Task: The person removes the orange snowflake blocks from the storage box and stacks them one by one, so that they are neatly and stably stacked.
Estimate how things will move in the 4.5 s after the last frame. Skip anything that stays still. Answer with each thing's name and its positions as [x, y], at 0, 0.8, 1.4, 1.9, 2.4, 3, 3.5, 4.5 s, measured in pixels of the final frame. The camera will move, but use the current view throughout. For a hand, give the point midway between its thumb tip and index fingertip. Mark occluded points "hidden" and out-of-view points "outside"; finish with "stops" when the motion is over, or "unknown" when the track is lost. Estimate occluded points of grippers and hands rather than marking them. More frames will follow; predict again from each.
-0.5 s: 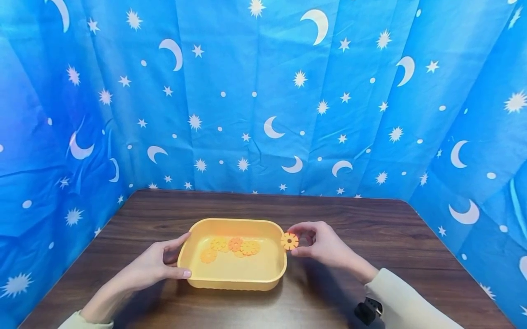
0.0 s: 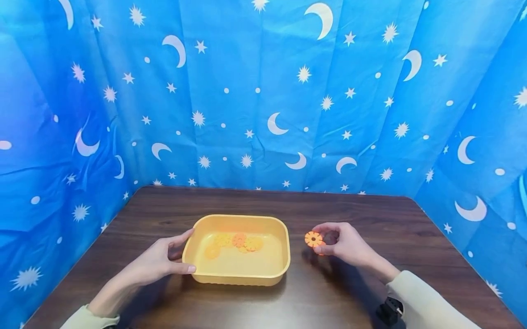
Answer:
light orange snowflake block: [314, 239] [330, 243] [329, 244] [328, 244] [328, 245] [325, 245] [322, 245] [321, 247]
right hand: [315, 242] [333, 245] [332, 246] [331, 246] [332, 246] [329, 246] [326, 247] [325, 248]

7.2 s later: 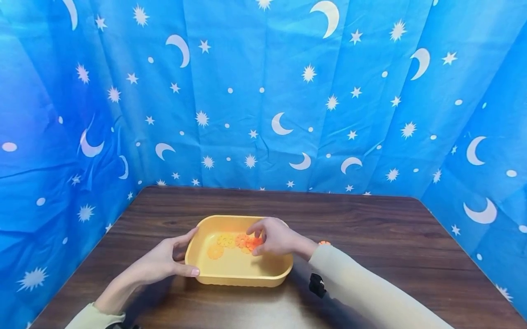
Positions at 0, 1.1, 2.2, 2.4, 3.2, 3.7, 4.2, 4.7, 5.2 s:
light orange snowflake block: [254, 244] [253, 245] [248, 244] [246, 242] [259, 236] [279, 235] [298, 235] [317, 238] [329, 243]
right hand: [253, 244] [255, 248] [253, 244] [252, 242] [263, 237] [284, 234] [304, 236] [322, 239] [334, 244]

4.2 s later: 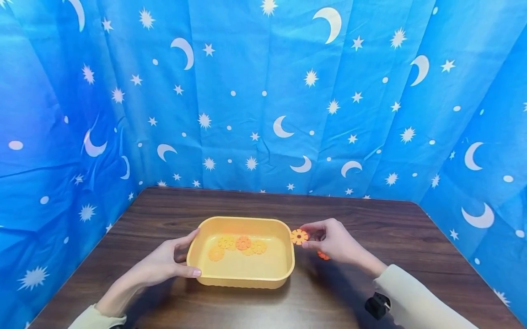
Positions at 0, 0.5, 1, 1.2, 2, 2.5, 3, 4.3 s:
light orange snowflake block: [299, 237] [317, 240] [329, 245] [328, 247] stops
right hand: [304, 238] [323, 241] [335, 246] [334, 247] [331, 250] [331, 251] [327, 245] [262, 241]

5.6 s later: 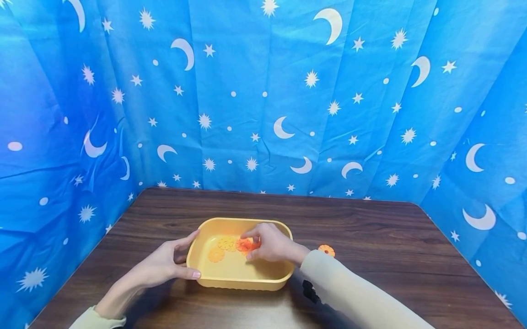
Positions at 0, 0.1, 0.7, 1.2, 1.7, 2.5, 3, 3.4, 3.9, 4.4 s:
dark orange snowflake block: [243, 244] [243, 244] [243, 245] [243, 248] [243, 249] [242, 250] [247, 249] [255, 248] [270, 245] [290, 243]
right hand: [247, 248] [247, 248] [246, 246] [247, 249] [247, 250] [246, 250] [252, 249] [260, 248] [275, 245] [296, 245]

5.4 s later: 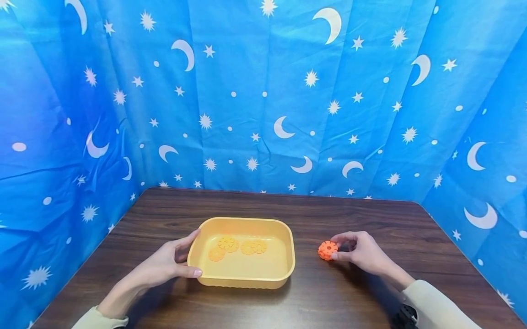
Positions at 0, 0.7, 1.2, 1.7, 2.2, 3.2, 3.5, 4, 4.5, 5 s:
right hand: [333, 248] [333, 250] [332, 251] [331, 250] [317, 242] [267, 244] [258, 247] [253, 248] stops

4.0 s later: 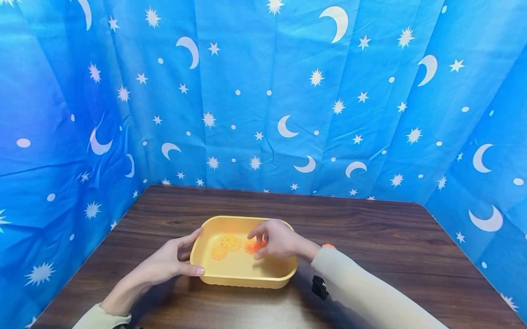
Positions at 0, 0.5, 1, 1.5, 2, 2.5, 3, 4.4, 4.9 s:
light orange snowflake block: [259, 246] [259, 246] [259, 246] [257, 246] [255, 249] [254, 250] [249, 254] [249, 255] [251, 251]

